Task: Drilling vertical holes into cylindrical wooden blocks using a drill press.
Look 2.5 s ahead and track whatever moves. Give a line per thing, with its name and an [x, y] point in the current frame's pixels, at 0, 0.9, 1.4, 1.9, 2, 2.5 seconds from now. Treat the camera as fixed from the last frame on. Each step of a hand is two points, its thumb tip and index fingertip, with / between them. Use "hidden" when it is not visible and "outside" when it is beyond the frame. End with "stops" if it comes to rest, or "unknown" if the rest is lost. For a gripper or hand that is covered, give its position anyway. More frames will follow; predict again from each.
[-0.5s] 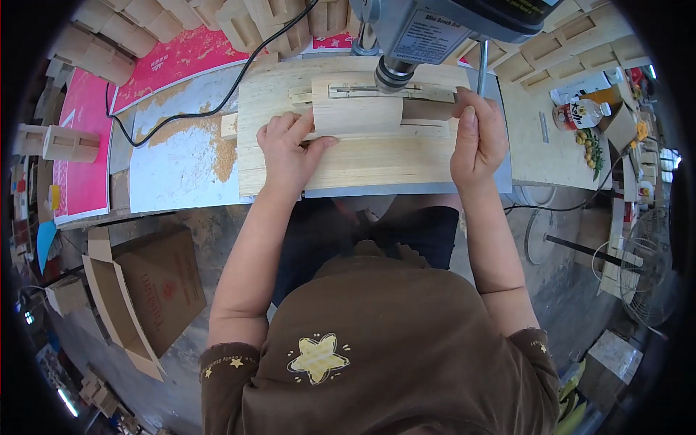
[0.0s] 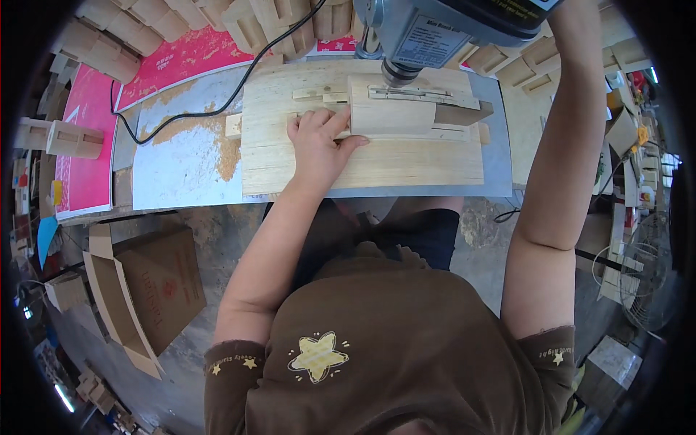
cylindrical wooden block: [393, 110] [380, 112] [379, 111] [207, 153] [174, 161] [144, 179]
wooden holding jig: [444, 113] [444, 113] [444, 113] [382, 177] [373, 192] [365, 186]
drill press feed lever: [492, 68] [514, 66] hidden hidden hidden hidden
left hand: [361, 143]/[350, 113] [358, 146]/[346, 114] [362, 134]/[352, 109] [192, 165]/[181, 151] [160, 171]/[151, 163] [165, 179]/[137, 186]
right hand: outside [545, 72]/[540, 55] [473, 73]/[472, 53] [454, 166]/[452, 147] [446, 172]/[444, 152] [446, 174]/[447, 154]

